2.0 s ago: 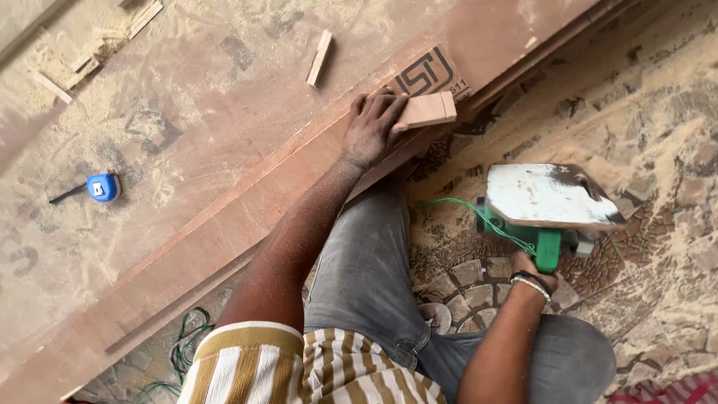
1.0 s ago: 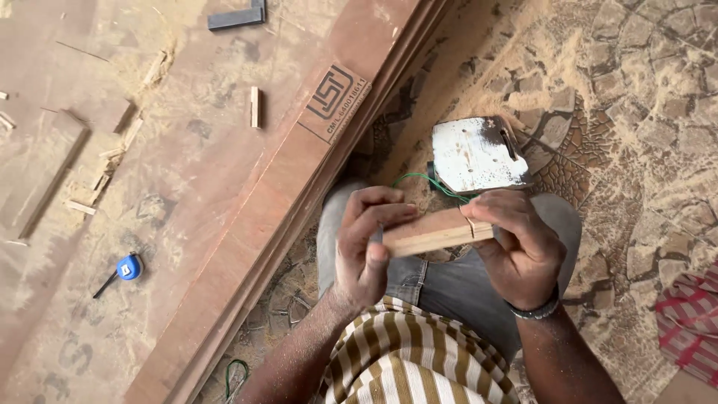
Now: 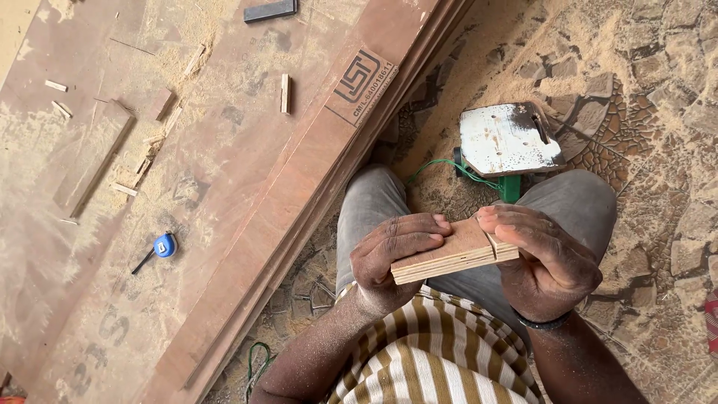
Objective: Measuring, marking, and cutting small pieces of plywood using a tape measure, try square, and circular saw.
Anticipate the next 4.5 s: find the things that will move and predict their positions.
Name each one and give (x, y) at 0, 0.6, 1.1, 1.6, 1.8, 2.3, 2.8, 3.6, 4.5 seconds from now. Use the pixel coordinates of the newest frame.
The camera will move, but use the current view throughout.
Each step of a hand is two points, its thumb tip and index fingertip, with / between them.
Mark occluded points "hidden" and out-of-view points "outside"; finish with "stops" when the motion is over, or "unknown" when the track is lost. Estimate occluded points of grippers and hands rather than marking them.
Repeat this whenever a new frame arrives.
small notched plywood block: (454, 251) (447, 236) (459, 267) (463, 264) (466, 258) (455, 199) hidden hidden hidden
dark metal try square: (275, 10) (275, 10) (275, 10) (275, 10) (275, 10) (275, 10) (275, 10) outside (186, 248)
left hand: (447, 261)/(436, 239) (441, 291)/(427, 208) (438, 284)/(449, 255) (443, 282)/(450, 259) (444, 283)/(448, 255) (435, 238)/(428, 199) (329, 67)/(305, 46) (264, 58)/(257, 45) (341, 192)/(329, 178)
right hand: (489, 244)/(499, 228) (490, 245)/(480, 218) (487, 280)/(482, 248) (484, 263)/(484, 241) (491, 255)/(490, 232) (467, 204)/(469, 183) (552, 115)/(555, 108) unknown

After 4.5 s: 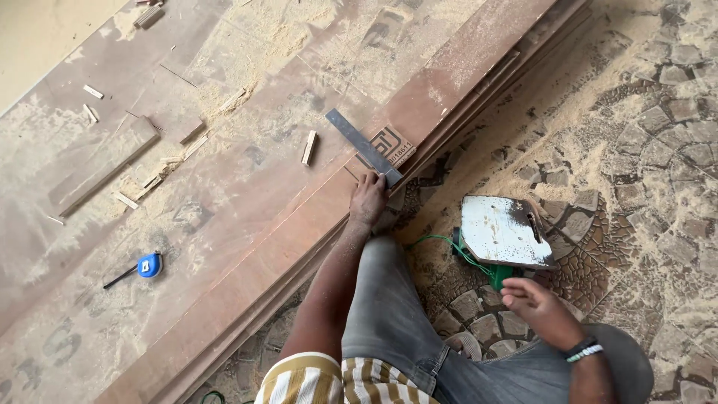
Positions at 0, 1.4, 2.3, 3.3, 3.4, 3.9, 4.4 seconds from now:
green circular saw: (503, 237) (546, 194) (476, 130) (448, 134) (452, 129) (455, 124) (441, 129)
dark metal try square: (369, 151) (362, 116) (369, 123) (366, 147) (368, 138) (371, 122) (362, 139)
left hand: (389, 192)/(382, 175) (378, 177)/(383, 146) (383, 178)/(386, 145) (381, 184)/(378, 150) (381, 184)/(378, 148) (375, 179)/(382, 145) (386, 178)/(378, 146)
right hand: (508, 294)/(507, 279) (573, 195)/(577, 195) (480, 145)/(475, 126) (464, 108)/(452, 125) (471, 106)/(456, 124) (472, 108)/(459, 133) (456, 108)/(446, 123)

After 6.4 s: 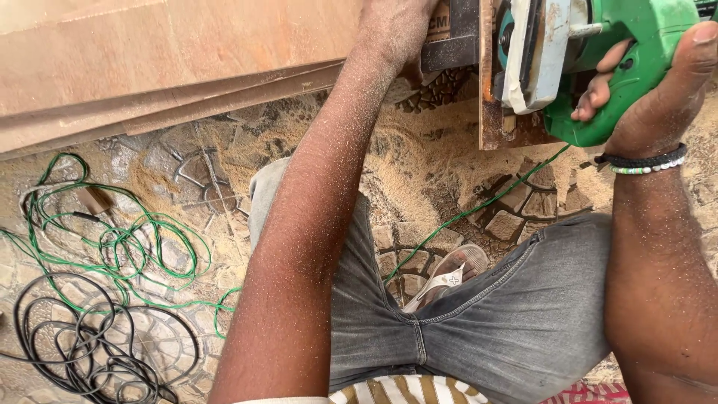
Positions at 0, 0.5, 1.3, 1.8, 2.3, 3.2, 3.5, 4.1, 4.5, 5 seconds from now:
green circular saw: (589, 56) (610, 2) outside outside (622, 70) (602, 46) (601, 34) outside outside (601, 105)
dark metal try square: hidden (468, 6) outside outside (463, 5) (467, 12) (466, 14) (467, 13) outside (470, 4)
right hand: (704, 70)/(611, 89) outside/(627, 38) outside outside/(717, 29) outside/(658, 88) (713, 56)/(620, 84) (713, 48)/(622, 75) outside outside (705, 122)/(622, 131)

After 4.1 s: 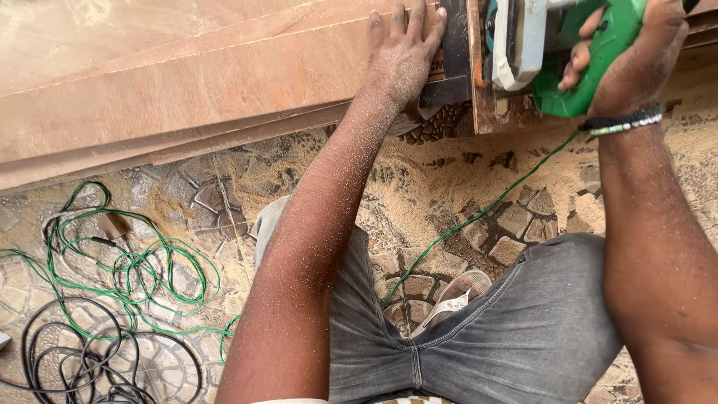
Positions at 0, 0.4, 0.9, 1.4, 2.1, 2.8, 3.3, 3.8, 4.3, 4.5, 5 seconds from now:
green circular saw: (561, 47) (559, 19) (577, 138) (571, 132) (578, 108) outside (586, 115) (556, 128) (551, 121) stops
dark metal try square: (455, 58) (457, 47) (458, 51) (461, 56) (464, 58) (459, 33) (448, 33) (443, 35) (445, 40) (440, 32) (443, 31)
left hand: (416, 115)/(442, 8) (418, 129)/(442, 14) (416, 138)/(446, 30) (415, 137)/(449, 26) (413, 141)/(453, 32) (413, 138)/(450, 26) (406, 136)/(437, 27) (407, 143)/(434, 31) (399, 131)/(434, 24) stops
right hand: (669, 18)/(602, 36) outside (667, 153)/(598, 161) (655, 159)/(585, 164) (668, 135)/(592, 144) outside (684, 121)/(619, 111) (627, 148)/(569, 153) (638, 146)/(570, 150) (637, 146)/(569, 154) (626, 154)/(564, 157)

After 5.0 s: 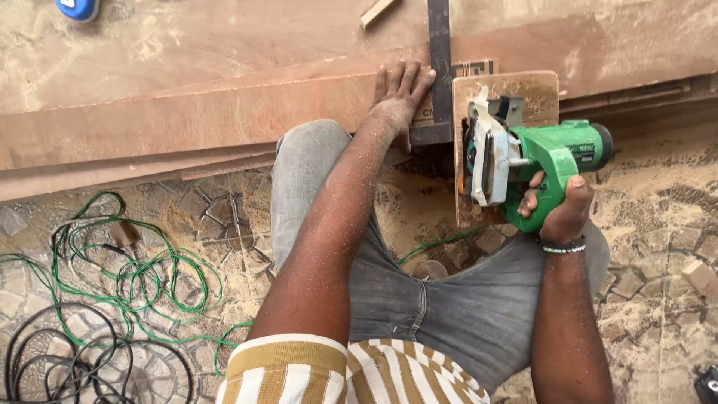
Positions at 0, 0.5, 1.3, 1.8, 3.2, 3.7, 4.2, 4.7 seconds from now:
green circular saw: (525, 153) (527, 150) (520, 103) (526, 30) (519, 110) (519, 22) (526, 132) (521, 131)
right hand: (584, 179)/(538, 182) (586, 177)/(539, 180) (581, 114)/(532, 131) (590, 2)/(544, 22) (580, 122)/(534, 137) (586, 4)/(537, 26) (587, 145)/(544, 158) (578, 146)/(536, 157)

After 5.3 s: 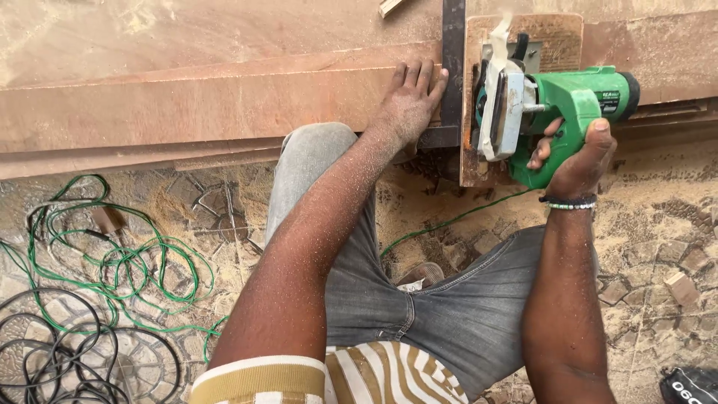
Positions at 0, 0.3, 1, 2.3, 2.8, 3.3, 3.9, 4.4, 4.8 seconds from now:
green circular saw: (543, 105) (553, 35) (564, 161) (537, 153) (537, 131) (551, 47) (537, 175) (531, 155) (530, 145)
dark metal try square: (452, 81) (454, 74) (456, 69) (447, 94) (448, 95) (446, 84) (445, 94) stops
left hand: (406, 154)/(446, 69) (410, 153)/(448, 66) (405, 153)/(448, 68) (400, 111)/(443, 62) (411, 104)/(441, 64) (405, 112)/(439, 64) (394, 110)/(438, 67) (405, 110)/(439, 64) (409, 110)/(438, 62)
right hand: (609, 117)/(552, 132) (625, 20)/(570, 33) (628, 186)/(575, 184) (602, 205)/(546, 197) (602, 174)/(545, 170) (631, 24)/(573, 32) (596, 200)/(547, 202) (592, 186)/(539, 192) (597, 190)/(545, 188)

